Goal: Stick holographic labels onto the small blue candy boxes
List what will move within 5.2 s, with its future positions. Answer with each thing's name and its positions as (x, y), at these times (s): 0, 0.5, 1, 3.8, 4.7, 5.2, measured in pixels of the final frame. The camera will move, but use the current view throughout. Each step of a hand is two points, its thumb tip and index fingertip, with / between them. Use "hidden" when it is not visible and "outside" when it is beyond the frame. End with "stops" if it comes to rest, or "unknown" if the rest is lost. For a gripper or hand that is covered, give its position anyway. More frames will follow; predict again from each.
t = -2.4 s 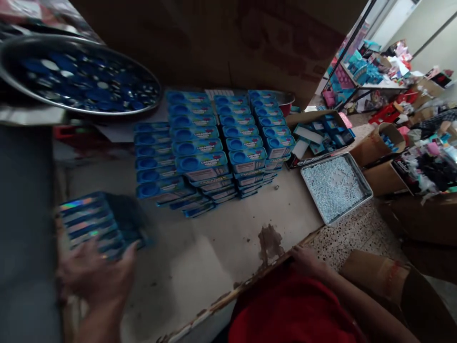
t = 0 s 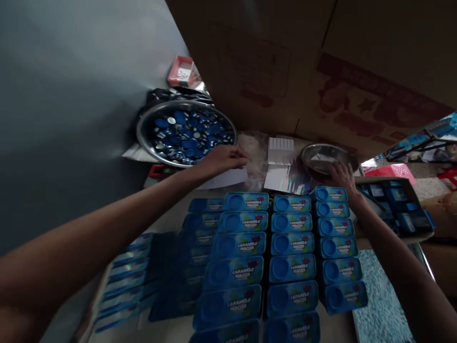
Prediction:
small steel bowl: (325, 159) (362, 169) (362, 195) (377, 276) stops
holographic label sheet: (287, 151) (288, 150) (289, 150) hidden hidden outside
right hand: (329, 179)/(327, 171) (365, 190)/(363, 184) (351, 223)/(346, 224) outside outside outside

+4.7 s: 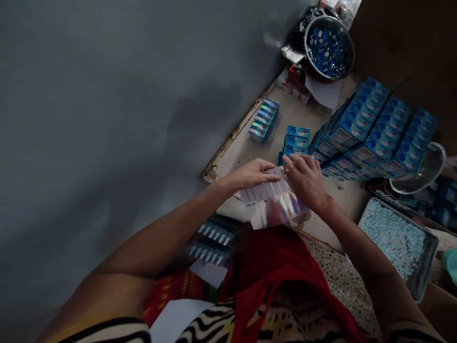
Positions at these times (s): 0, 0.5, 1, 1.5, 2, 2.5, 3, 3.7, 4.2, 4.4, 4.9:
holographic label sheet: (275, 200) (266, 200) (242, 181) (229, 157) (229, 157) (229, 157) (229, 157) (229, 157) (249, 179) (246, 182) (233, 188)
holographic label strip: hidden hidden (283, 151) (286, 138) (290, 131) (295, 132) stops
holographic label strip: hidden hidden (305, 173) (297, 156) (299, 153) (297, 140) (289, 141) (294, 143) stops
left hand: (283, 182)/(280, 180) (276, 183)/(272, 186) (247, 170)/(243, 167) (283, 137)/(282, 139) (284, 126)/(276, 135) (275, 132)/(271, 134) (286, 139)/(279, 148) (291, 140)/(281, 149) (259, 172)/(254, 163) (256, 171)/(256, 173) (246, 171)/(244, 177)
right hand: (289, 173)/(281, 158) (283, 191)/(277, 182) (292, 147)/(300, 157) (286, 131)/(295, 142) (299, 131)/(301, 135) (299, 111)/(309, 117) (292, 136)/(305, 131) (298, 143)/(310, 137) (266, 162)/(271, 160) (254, 180)/(252, 174) (253, 182)/(249, 175)

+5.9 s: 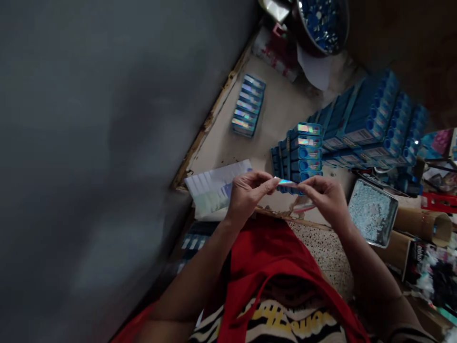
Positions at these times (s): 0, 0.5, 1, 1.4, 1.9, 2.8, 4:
holographic label sheet: (216, 189) (216, 189) (216, 189) (216, 189) (216, 189) (216, 189) (227, 195)
holographic label strip: (287, 183) (300, 154) (307, 152) stops
holographic label strip: (304, 208) (313, 183) (321, 164) (321, 173) (304, 168) stops
left hand: (282, 179)/(275, 185) (293, 151)/(288, 158) (291, 156)/(278, 154) (316, 173)/(309, 171) (299, 165)/(294, 169) (292, 130)/(288, 128) (237, 177)/(240, 176)
right hand: (296, 185)/(296, 192) (309, 151)/(312, 154) (320, 146)/(330, 151) (321, 146)/(328, 153) (311, 163)/(327, 156) (312, 159)/(319, 156) (250, 171)/(246, 170)

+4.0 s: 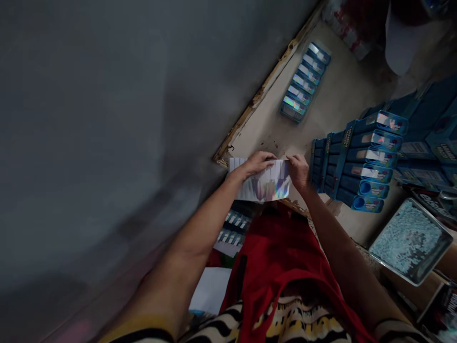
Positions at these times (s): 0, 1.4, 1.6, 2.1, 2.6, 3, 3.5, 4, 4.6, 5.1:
holographic label sheet: (261, 180) (271, 185) (276, 193) (268, 193) (264, 180) (257, 163) stops
holographic label strip: hidden hidden hidden hidden hidden (341, 225) (384, 216) (426, 222) (386, 196) (369, 188)
left hand: (274, 164)/(277, 163) (282, 170)/(284, 171) (287, 169)/(284, 172) (284, 170)/(283, 173) (284, 162)/(283, 164) (288, 170)/(302, 180) (347, 195)/(332, 199) (375, 197)/(353, 180) (366, 187)/(351, 187) (349, 171)/(330, 168)
right hand: (288, 160)/(283, 158) (293, 168)/(288, 162) (291, 170)/(286, 165) (290, 174)/(286, 167) (292, 185)/(292, 190) (334, 224)/(338, 217) (380, 208)/(375, 215) (418, 221)/(405, 221) (372, 184)/(374, 193) (372, 188)/(383, 186)

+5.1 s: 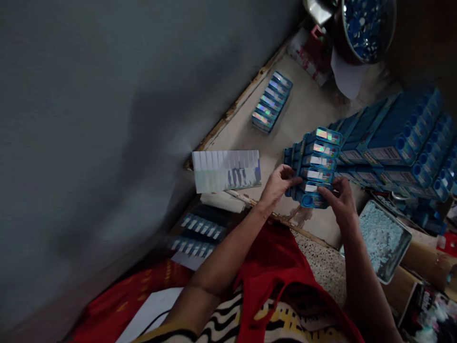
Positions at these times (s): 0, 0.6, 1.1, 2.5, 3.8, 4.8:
holographic label sheet: (226, 171) (226, 171) (226, 171) (227, 193) (238, 214) (245, 181)
left hand: (302, 176)/(290, 174) (317, 120)/(319, 125) (206, 172)/(191, 168) (205, 207)/(205, 194) (234, 197)/(231, 194) (213, 165)/(215, 165)
right hand: (319, 188)/(331, 187) (325, 153)/(336, 133) (258, 200)/(257, 191) (250, 199)/(251, 185) (269, 208)/(270, 209) (239, 156)/(235, 147)

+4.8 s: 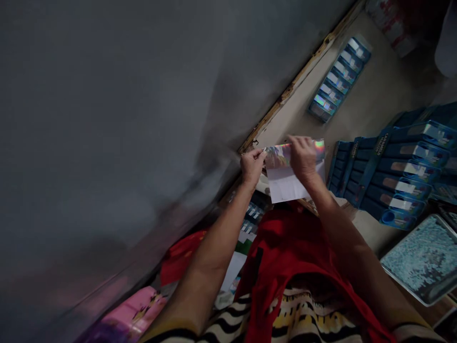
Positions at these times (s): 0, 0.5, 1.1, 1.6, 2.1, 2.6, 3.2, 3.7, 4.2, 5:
holographic label sheet: (293, 171) (300, 172) (300, 163) stops
pack of blue candy boxes: (414, 174) (414, 174) (414, 174) (414, 174) (414, 174) (396, 176) (399, 157) (357, 62) (379, 61) (379, 61)
holographic label strip: (436, 133) (436, 133) (436, 133) (436, 133) (436, 133) (436, 133) (436, 99) (388, 17) (412, 14) (412, 14)
holographic label strip: (427, 152) (427, 152) (427, 152) (427, 152) (427, 152) (427, 152) (419, 125) (376, 34) (396, 33) (396, 33)
holographic label strip: (418, 170) (418, 170) (418, 170) (418, 170) (418, 170) (418, 170) (403, 144) (366, 49) (383, 49) (383, 49)
holographic label strip: (410, 188) (410, 188) (410, 188) (410, 188) (410, 188) (410, 188) (394, 165) (352, 66) (370, 66) (370, 66)
holographic label strip: (402, 204) (402, 204) (402, 204) (402, 204) (402, 204) (402, 204) (386, 184) (344, 82) (360, 80) (360, 80)
holographic label strip: hidden hidden (313, 211) (391, 228) (391, 220) (376, 216) (372, 200) (334, 95) (350, 92) (350, 92)
holographic label strip: hidden hidden hidden hidden hidden hidden hidden (354, 123) (381, 157) (381, 152)
left hand: (268, 152)/(268, 152) (272, 150)/(272, 152) (289, 155)/(290, 155) (383, 218)/(366, 214) (391, 217)/(372, 216) (364, 199)/(341, 188) (408, 149)/(392, 145) (368, 53)/(350, 61) (386, 155)/(364, 154) (375, 149)/(362, 141)
right hand: (295, 146)/(291, 135) (275, 164)/(269, 155) (325, 220)/(324, 227) (404, 230)/(399, 239) (404, 221)/(401, 230) (398, 219)/(402, 208) (403, 168)/(384, 184) (366, 66)/(355, 98) (399, 135)/(394, 124) (396, 149)/(402, 143)

